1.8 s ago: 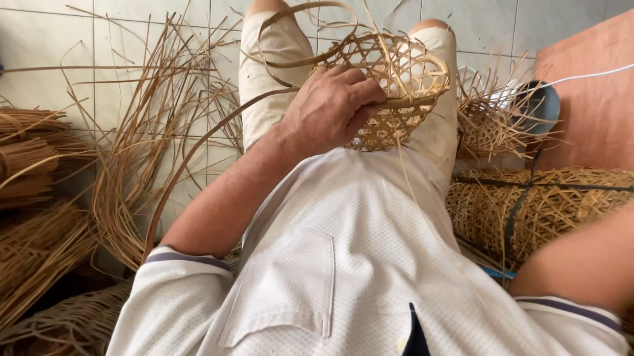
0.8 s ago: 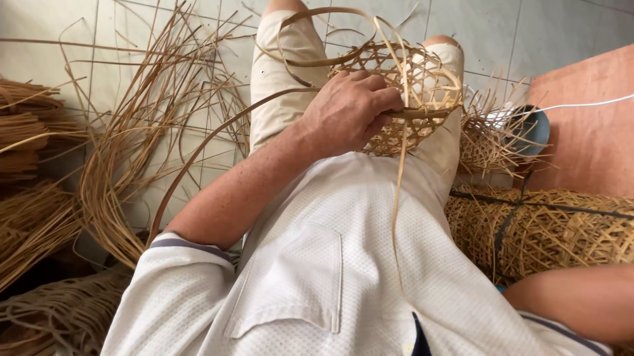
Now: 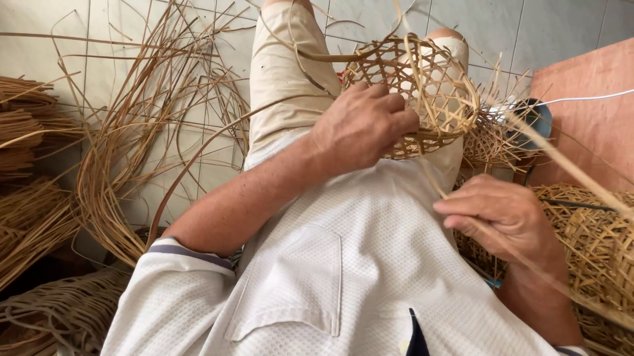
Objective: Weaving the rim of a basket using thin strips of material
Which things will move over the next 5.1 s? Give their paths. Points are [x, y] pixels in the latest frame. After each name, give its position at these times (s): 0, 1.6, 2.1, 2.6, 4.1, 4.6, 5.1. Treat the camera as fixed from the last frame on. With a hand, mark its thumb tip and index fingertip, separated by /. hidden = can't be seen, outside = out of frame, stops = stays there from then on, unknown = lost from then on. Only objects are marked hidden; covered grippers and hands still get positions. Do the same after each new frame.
long thin pale binding strip: [442, 196] [439, 202] [436, 203] [434, 205] hidden hidden [432, 210]
left hand: [404, 127]/[404, 123] [402, 137]/[410, 125] stops
right hand: [449, 224]/[438, 207] [431, 42]/[422, 33] unknown

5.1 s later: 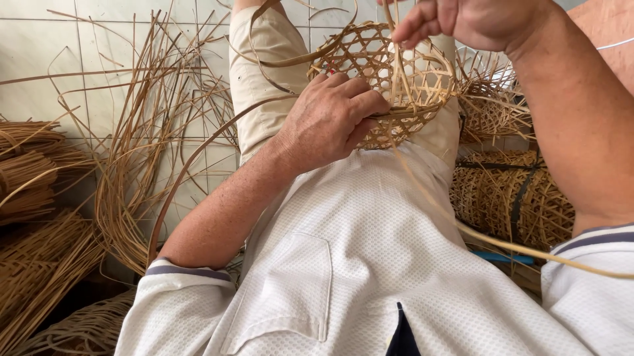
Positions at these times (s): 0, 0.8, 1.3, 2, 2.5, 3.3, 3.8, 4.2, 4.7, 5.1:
long thin pale binding strip: [421, 188] [433, 179] [417, 184] [411, 187] [407, 184] [400, 186] [388, 191] [379, 195] stops
left hand: [375, 120]/[382, 109] [376, 120]/[382, 111] [373, 122]/[381, 109] [364, 124]/[365, 95] [363, 125]/[365, 106] [367, 113]/[360, 122] [357, 125]/[355, 130] [356, 133]/[365, 130] [367, 146]/[368, 133] [382, 140]/[364, 133]
right hand: [428, 13]/[406, 29] [408, 101]/[411, 100] [402, 102]/[389, 82] [385, 121]/[387, 108] [386, 116]/[386, 109] [387, 128]/[381, 122] [388, 130]/[377, 131] [389, 137]/[384, 134] [392, 131]/[382, 133] [388, 137]/[394, 123]

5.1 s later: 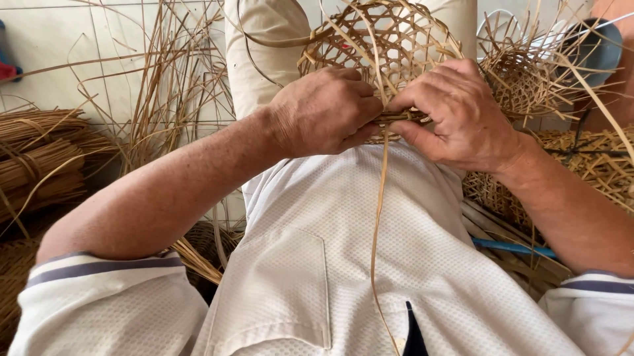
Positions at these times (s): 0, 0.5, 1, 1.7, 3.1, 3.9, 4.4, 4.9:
long thin pale binding strip: [381, 188] [387, 187] [389, 192] [374, 186] [369, 194] [396, 187] [395, 193] [392, 183]
left hand: [385, 128]/[365, 121] [341, 26]/[363, 23] [324, 37]/[345, 19] [296, 25]/[310, 13] outside outside outside unknown
right hand: [391, 125]/[398, 109] [395, 125]/[394, 113] [394, 129]/[393, 117] [398, 135]/[397, 119] [401, 134]/[400, 123] [404, 132]/[400, 119] [404, 132]/[403, 120] [405, 130]/[405, 118]

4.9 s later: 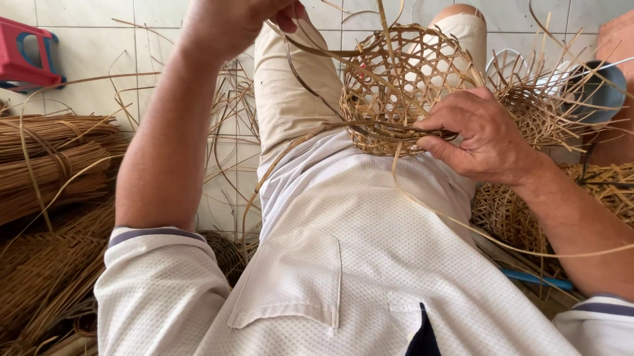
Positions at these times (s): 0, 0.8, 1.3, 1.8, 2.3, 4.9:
long thin pale binding strip: [406, 194] [448, 195] [452, 187] [445, 190] [449, 190] [463, 183]

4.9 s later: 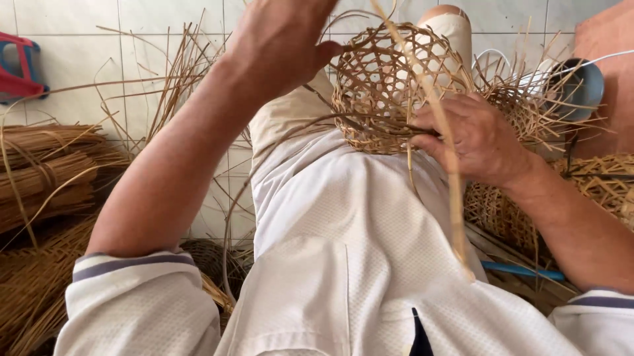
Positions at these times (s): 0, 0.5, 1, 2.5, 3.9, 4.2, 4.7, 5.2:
long thin pale binding strip: [451, 178] [430, 196] [343, 228] [311, 263] [315, 237] [310, 216] [338, 197] [349, 163]
right hand: [415, 138]/[416, 123] [415, 135]/[414, 130] [406, 150]/[412, 139] [412, 161]/[409, 139] [418, 134]/[415, 137] [422, 131]/[417, 133] [427, 131]/[420, 131] [427, 129]/[415, 115]

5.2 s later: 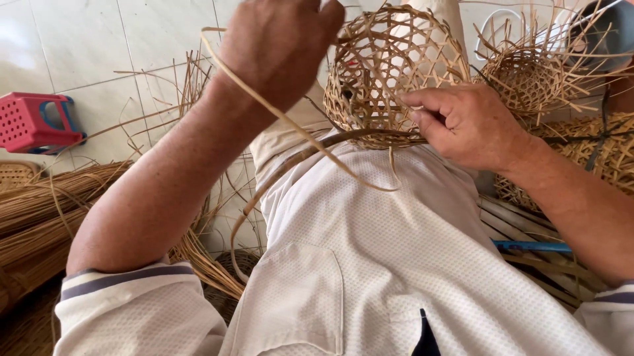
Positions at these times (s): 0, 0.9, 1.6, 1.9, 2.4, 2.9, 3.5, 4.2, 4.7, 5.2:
small open-weave rattan basket: [397, 75] [395, 78] [406, 82] [405, 84] [407, 89] [428, 90] [419, 88] stops
long thin pale binding strip: [342, 166] [370, 225] [225, 231] [271, 228] [295, 221] [303, 215] [305, 210] [300, 202] [306, 206] [310, 210]
left hand: [318, 11]/[315, 17] [364, 275]/[374, 270] [138, 266]/[136, 275] [250, 288]/[258, 271] [352, 122]/[378, 107] [373, 76]/[367, 79] [380, 74]/[404, 64] [336, 103]/[399, 77] [377, 97]/[381, 70] [382, 113]/[387, 106]
right hand: [420, 116]/[405, 103] [414, 108]/[401, 100] [419, 111]/[400, 110] [415, 116]/[396, 111] [416, 132]/[393, 121] [438, 129]/[417, 107] [427, 127]/[427, 69] [410, 156]/[413, 138] [411, 159]/[412, 141] [414, 160]/[418, 147]

